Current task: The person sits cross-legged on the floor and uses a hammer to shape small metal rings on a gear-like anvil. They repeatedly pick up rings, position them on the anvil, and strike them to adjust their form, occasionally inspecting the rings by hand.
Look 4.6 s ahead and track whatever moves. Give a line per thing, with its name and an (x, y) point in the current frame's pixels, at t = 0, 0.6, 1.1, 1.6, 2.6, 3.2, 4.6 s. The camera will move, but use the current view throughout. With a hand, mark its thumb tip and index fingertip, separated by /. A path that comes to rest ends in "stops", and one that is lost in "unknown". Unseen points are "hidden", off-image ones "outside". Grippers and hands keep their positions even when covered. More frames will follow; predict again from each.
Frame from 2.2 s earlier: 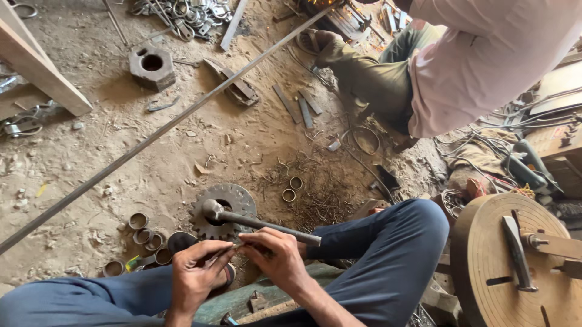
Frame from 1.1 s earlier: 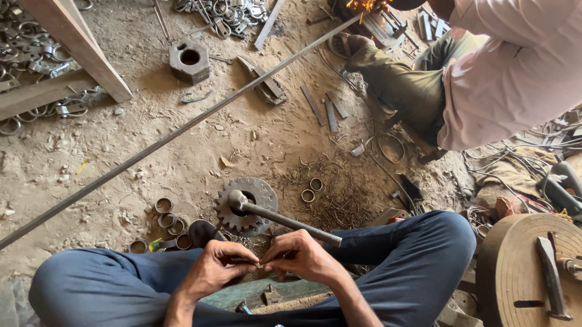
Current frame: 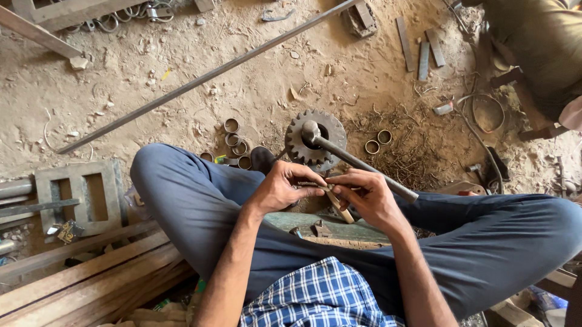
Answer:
small thin metal pin: (326, 187) (323, 176) (321, 175) (326, 171) (323, 177) (318, 186) (320, 192)
left hand: (322, 196)/(324, 184) (317, 179)/(316, 170) (324, 184)/(326, 170) (322, 178)/(325, 165) (317, 189)/(324, 172) (313, 192)/(314, 182) (316, 196)/(320, 192)
right hand: (334, 190)/(327, 181) (337, 183)/(337, 174) (334, 181)/(333, 171) (335, 178)/(335, 168) (328, 189)/(326, 180) (323, 195)/(324, 186) (325, 199)/(324, 193)

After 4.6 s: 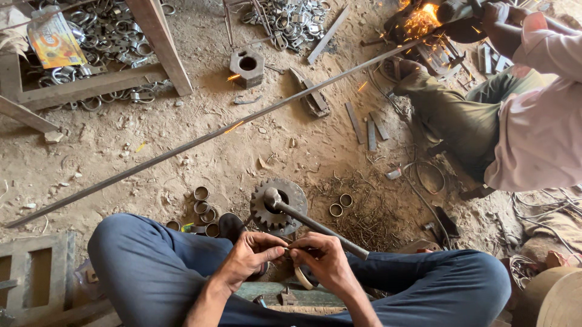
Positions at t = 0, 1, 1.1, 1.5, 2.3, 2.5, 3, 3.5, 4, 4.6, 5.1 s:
small thin metal pin: (287, 247) hidden hidden hidden (290, 228) (290, 228) (290, 232) (285, 235) (280, 239) (286, 239) (286, 239)
left hand: (283, 252)/(287, 247) (279, 247)/(287, 222) (278, 247)/(285, 224) (275, 230)/(287, 214) (285, 234)/(286, 223) (283, 232)/(283, 222) (289, 244)/(287, 228) (283, 238)/(283, 229) (269, 243)/(273, 235) (283, 244)/(283, 234) (282, 243)/(283, 235)
right hand: (291, 254)/(290, 249) (283, 263)/(278, 247) (283, 261)/(280, 246) (294, 246)/(289, 237) (297, 233)/(297, 221) (296, 235)/(296, 221) (298, 234)/(297, 225) (293, 240)/(292, 233) (291, 240)/(288, 233) stops

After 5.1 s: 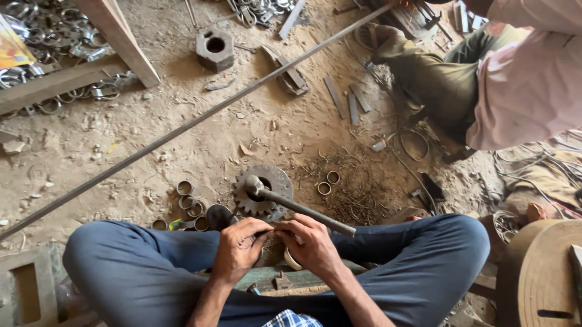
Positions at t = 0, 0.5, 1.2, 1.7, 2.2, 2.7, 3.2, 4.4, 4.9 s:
small thin metal pin: (274, 230) (279, 225) (274, 227) (275, 228) (276, 230) (266, 225) (258, 221) (271, 229) (272, 233)
left hand: (270, 235)/(270, 226) (268, 237)/(274, 225) (269, 232)/(267, 228) (262, 242)/(270, 229) (275, 235)/(276, 231) (266, 241)/(271, 239) (244, 211)/(246, 208) (269, 235)/(266, 230) (271, 237)/(270, 229)
right hand: (279, 235)/(277, 226) (289, 239)/(281, 224) (280, 231)/(280, 224) (281, 245)/(276, 231) (281, 236)/(281, 227) (278, 251)/(276, 239) (278, 224)/(273, 224) (275, 237)/(273, 229) (277, 237)/(278, 230)

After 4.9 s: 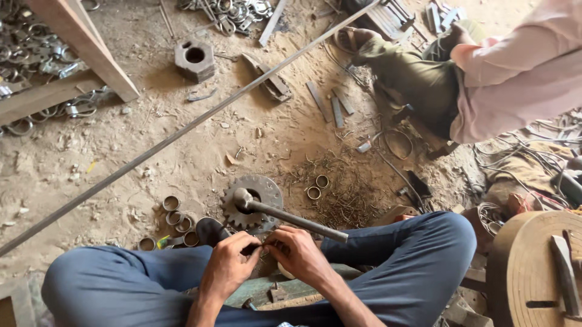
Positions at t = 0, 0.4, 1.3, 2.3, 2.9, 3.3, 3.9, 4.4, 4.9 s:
small thin metal pin: (262, 245) (268, 235) (261, 239) (263, 232) hidden hidden hidden hidden hidden
left hand: (261, 249)/(260, 242) (264, 240)/(265, 237) (256, 246)/(254, 236) (256, 232)/(261, 228) (129, 232)/(145, 226) (257, 213)/(228, 180) (260, 226)/(227, 195) (249, 221)/(215, 199) (258, 220)/(224, 196)
right hand: (268, 249)/(268, 242) (269, 237)/(271, 229) (267, 245)/(266, 238) (274, 228)/(266, 229) (310, 217)/(310, 213) (346, 179)/(341, 169) (313, 196)/(311, 191) (322, 242)/(322, 239) (315, 239)/(315, 235)

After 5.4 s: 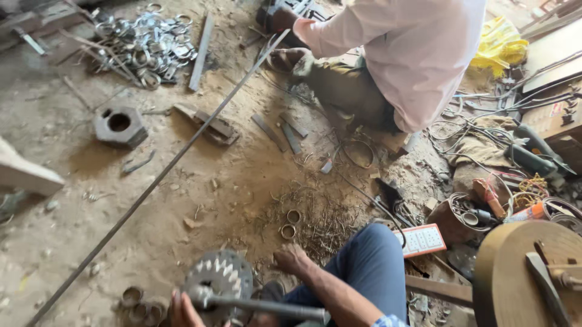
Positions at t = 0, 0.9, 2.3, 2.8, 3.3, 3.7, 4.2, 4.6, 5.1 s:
wide metal ring: hidden outside (168, 323) (194, 324) (201, 324) (217, 325) outside outside outside
left hand: (229, 316)/(183, 289) (196, 322)/(204, 301) outside/(165, 307) outside/(187, 309) outside/(185, 313) outside/(217, 314) outside/(215, 316) outside/(216, 322) outside
right hand: (276, 264)/(281, 263) outside outside/(204, 320) (212, 318)/(202, 294) (218, 308)/(209, 298) (218, 314)/(218, 300) (224, 313)/(222, 305) (222, 322)/(220, 310) (229, 326)/(220, 316)

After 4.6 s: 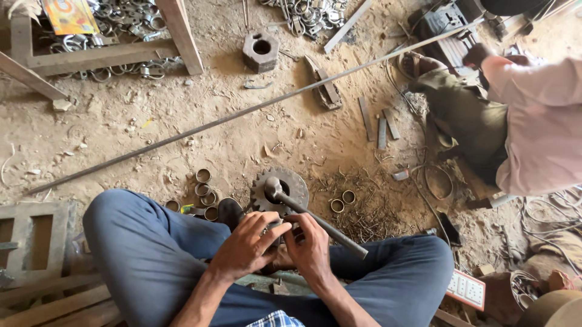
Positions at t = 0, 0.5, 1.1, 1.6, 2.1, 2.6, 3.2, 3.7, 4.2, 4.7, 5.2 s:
wide metal ring: (275, 233) (277, 238) (275, 232) (235, 197) (246, 201) (249, 202) (270, 233) (267, 233) (267, 232) (272, 222) (260, 215)
left hand: (276, 252)/(288, 222) (279, 256)/(288, 229) (280, 250)/(279, 223) (232, 206)/(232, 180) (240, 209)/(247, 183) (238, 200)/(247, 191) (281, 242)/(274, 226) (273, 235)/(266, 224) (275, 240)/(269, 225) (276, 227)/(275, 218) (248, 201)/(261, 204)
right hand: (286, 228)/(289, 218) (288, 235)/(287, 221) (286, 227)/(290, 221) (279, 230)/(279, 223) (279, 231)/(278, 224) (288, 230)/(276, 215) (285, 234)/(283, 223) (281, 232)/(281, 221) (281, 232)/(282, 222) (287, 223)/(291, 218) (286, 221)/(290, 212)

